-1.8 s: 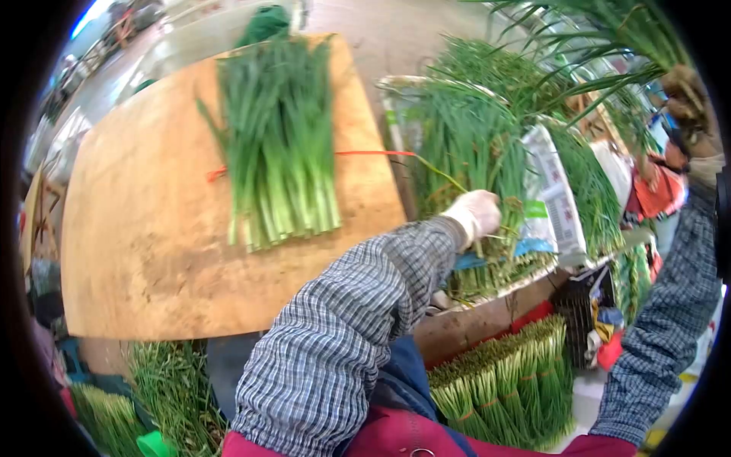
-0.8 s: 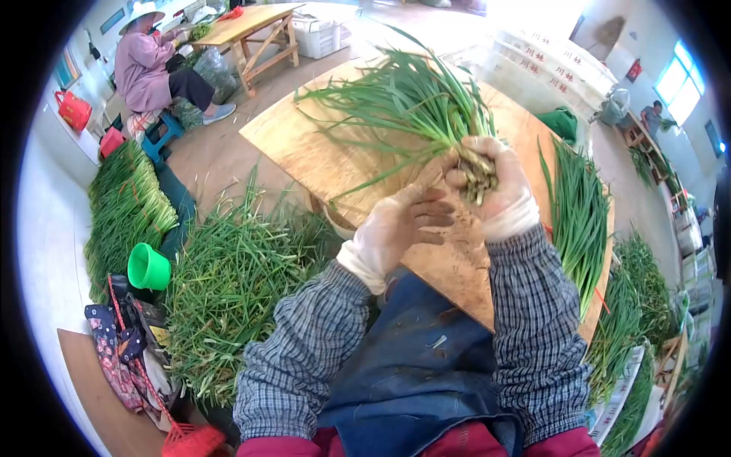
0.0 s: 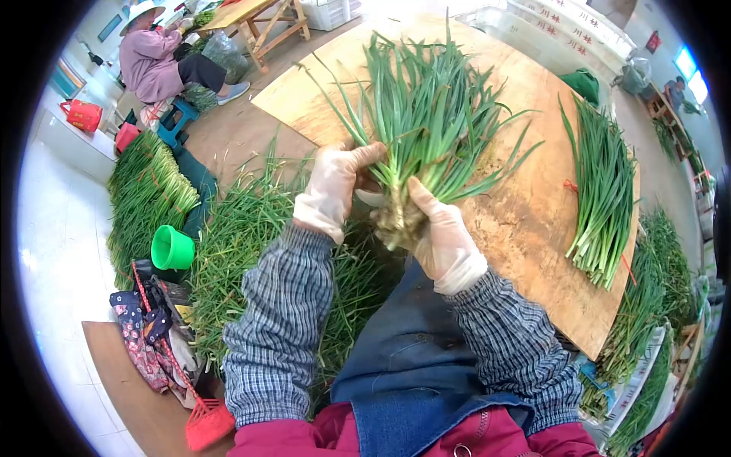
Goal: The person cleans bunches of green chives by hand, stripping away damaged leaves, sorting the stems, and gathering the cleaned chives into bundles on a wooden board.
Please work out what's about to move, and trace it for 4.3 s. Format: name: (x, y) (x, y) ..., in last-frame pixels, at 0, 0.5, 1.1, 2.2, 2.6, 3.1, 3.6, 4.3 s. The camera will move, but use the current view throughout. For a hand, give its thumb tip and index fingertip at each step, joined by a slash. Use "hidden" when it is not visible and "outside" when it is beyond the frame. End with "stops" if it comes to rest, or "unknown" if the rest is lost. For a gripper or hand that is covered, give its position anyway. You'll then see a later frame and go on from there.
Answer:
large bunch of untrimmed chives: (425, 131) (407, 139) (417, 126) (421, 130) (431, 139) (479, 20) outside outside
left hand: (380, 147)/(383, 147) (351, 158)/(352, 157) (268, 237)/(276, 236) (427, 77)/(412, 97) (452, 105)/(447, 101) outside outside outside
right hand: (414, 181)/(394, 192) (374, 117)/(365, 103) (377, 146)/(378, 143) (457, 85)/(450, 98) (444, 82)/(436, 91) outside outside outside

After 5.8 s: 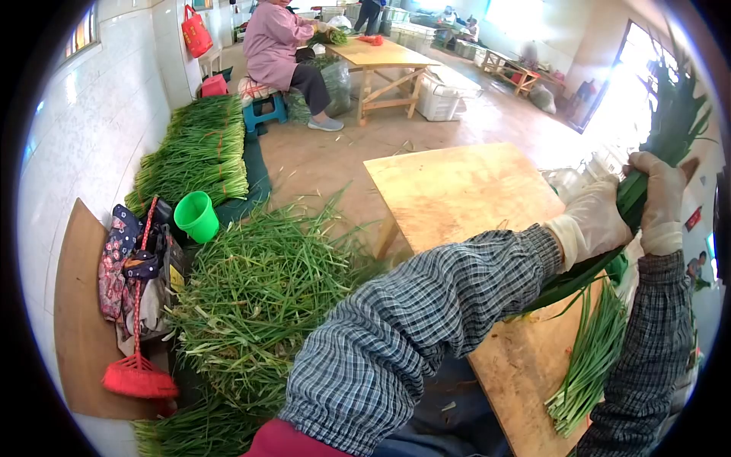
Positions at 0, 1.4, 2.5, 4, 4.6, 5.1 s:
large bunch of untrimmed chives: (634, 200) (576, 257) (597, 260) (585, 273) (492, 268) (501, 291)
left hand: (631, 228)/(626, 191) (386, 337)/(389, 334) (409, 345)/(416, 343) (503, 220)/(500, 211) (408, 281)/(412, 237) (430, 377)/(435, 368)
right hand: (637, 152)/(634, 152) (649, 175)/(644, 164) (647, 191)/(652, 180) (628, 183)/(625, 174) (608, 200)/(610, 186) (594, 249)/(596, 249)

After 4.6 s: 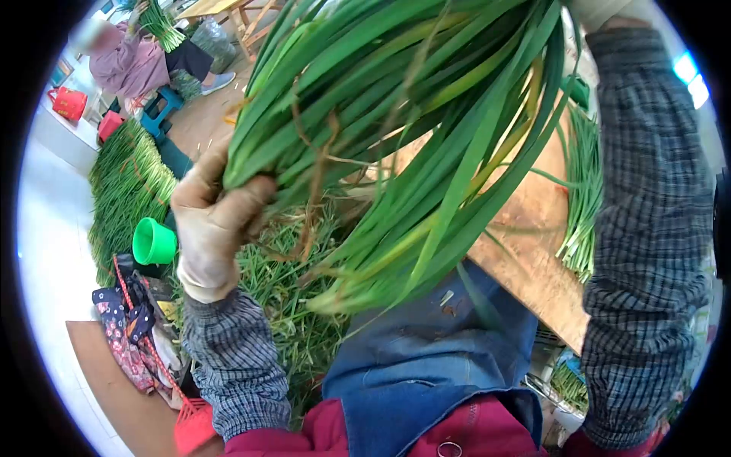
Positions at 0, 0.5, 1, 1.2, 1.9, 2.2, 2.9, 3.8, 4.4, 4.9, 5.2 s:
large bunch of untrimmed chives: (417, 120) (451, 144) (424, 152) (407, 154) (431, 157) (437, 156) (445, 160) (448, 169) (455, 164) (463, 153) (462, 157)
left hand: (272, 184)/(260, 130) (398, 279)/(398, 265) (388, 257)/(398, 263) (355, 265)/(364, 270) (362, 256)/(354, 248) (350, 260)/(356, 261) (288, 319)/(289, 311) (244, 310)/(245, 302) (352, 145)/(345, 121) (380, 140)/(375, 144) (242, 84)/(263, 94)
right hand: outside (541, 67)/(544, 66) (527, 84)/(530, 83) (502, 77)/(498, 70) (528, 103)/(523, 94) (534, 106)/(533, 88) (549, 90)/(536, 91) (546, 94)/(538, 96) (547, 104)/(538, 108) (555, 73)/(547, 74) (547, 69)/(543, 71)

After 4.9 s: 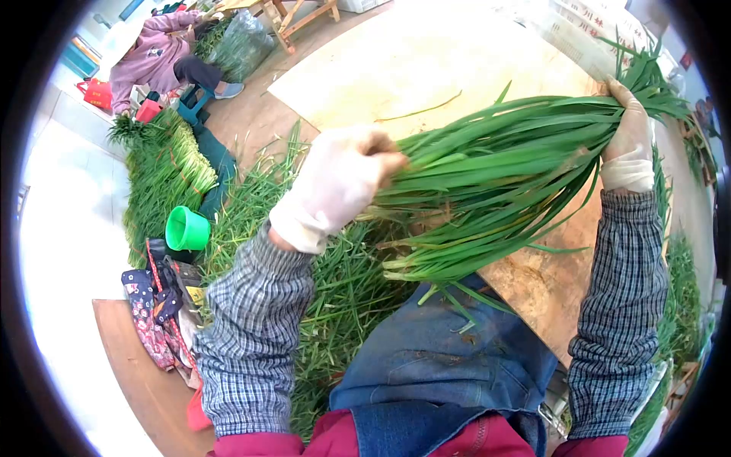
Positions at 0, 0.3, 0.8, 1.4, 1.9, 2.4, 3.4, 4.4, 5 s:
large bunch of untrimmed chives: (503, 171) (499, 177) (503, 182) (496, 186) (505, 192) (488, 193) (487, 205) stops
left hand: (397, 162)/(394, 165) (176, 149)/(213, 146) (390, 201)/(398, 173) (422, 173)/(438, 137) (474, 139)/(475, 131) (351, 192)/(345, 162) (289, 265)/(286, 254) (340, 213)/(334, 204) (282, 247)/(287, 245)
right hand: (611, 82)/(602, 84) (603, 78)/(598, 80) (603, 92)/(599, 94) (600, 88)/(596, 91) (601, 87)/(595, 91) (606, 105)/(595, 101) (641, 125)/(615, 88) (628, 116)/(605, 93) (624, 123)/(615, 119)

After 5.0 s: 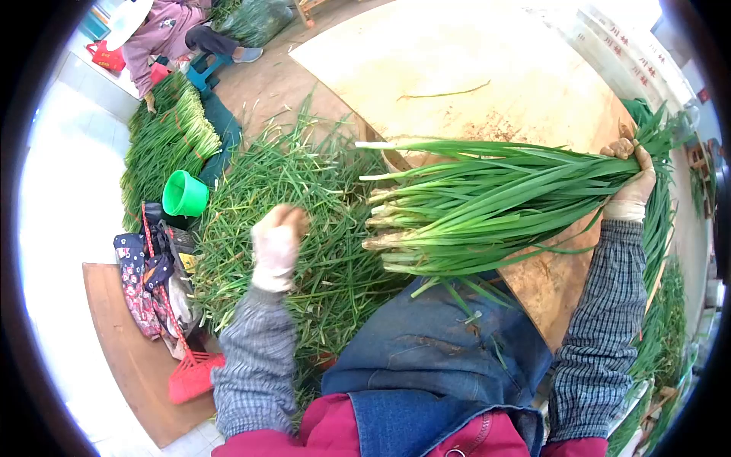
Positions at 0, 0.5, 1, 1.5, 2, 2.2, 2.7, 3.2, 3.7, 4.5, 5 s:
large bunch of untrimmed chives: (503, 203) (512, 201) (527, 203) (512, 208) (506, 198) (508, 199) (479, 163) (488, 155) (480, 150) stops
single chive stalk: hidden hidden hidden hidden hidden hidden (472, 279) (497, 259) (481, 264) (523, 254) (551, 261)
single chive stalk: hidden hidden hidden hidden hidden hidden hidden hidden hidden (523, 253) (532, 267)
left hand: (298, 217)/(303, 216) (416, 167)/(402, 172) (464, 145)/(464, 161) (346, 151)/(344, 138) (301, 191)/(304, 189) (349, 203)/(330, 168) (342, 119)/(337, 102) (442, 247)/(447, 223) (462, 260)/(484, 241) (482, 270)/(498, 261) (441, 268)/(447, 257)
right hand: (637, 145)/(631, 141) (645, 147)/(631, 119) (651, 138)/(632, 104) (645, 140)/(631, 113) (636, 139)/(621, 115) (632, 125)/(616, 106) (594, 53)/(598, 63) (522, 299)/(509, 296) (475, 285)/(470, 266) (519, 247)/(506, 251) (541, 257)/(536, 252)

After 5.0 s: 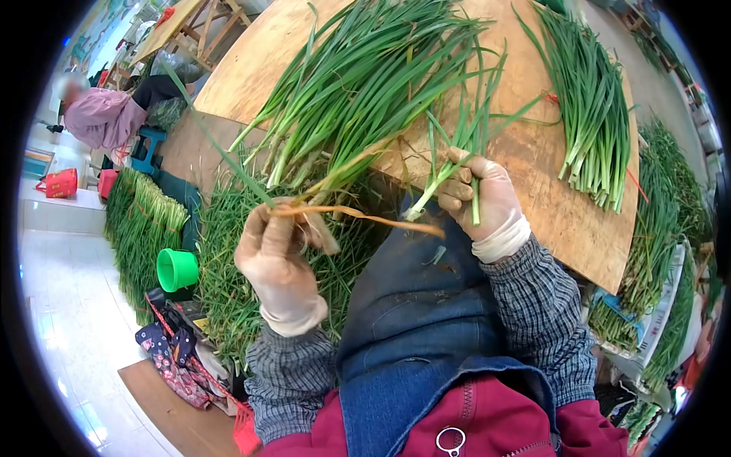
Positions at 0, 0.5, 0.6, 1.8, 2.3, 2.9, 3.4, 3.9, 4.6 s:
single chive stalk: (476, 154) (467, 166) (468, 167) (480, 171) (482, 174) (482, 180) (484, 176) (474, 175) (461, 174)
single chive stalk: (448, 169) (442, 174) (442, 175) (456, 180) (416, 164) (416, 164) (416, 164) (461, 174) (449, 173)
left hand: (305, 212)/(317, 200) (416, 194)/(419, 190) (414, 193)/(417, 188) (451, 262)/(456, 248) (473, 212)/(477, 222) (435, 209)/(433, 212) (352, 241)/(347, 235) (348, 204)/(336, 182) (382, 212)/(376, 205)
right hand: (459, 155)/(450, 153) (450, 165)/(439, 170) (451, 166)/(442, 170) (496, 170)/(466, 177) (492, 171)/(472, 170) (486, 168)/(476, 163) (476, 176)/(461, 179) (451, 172)/(440, 170) (420, 171)/(422, 174)

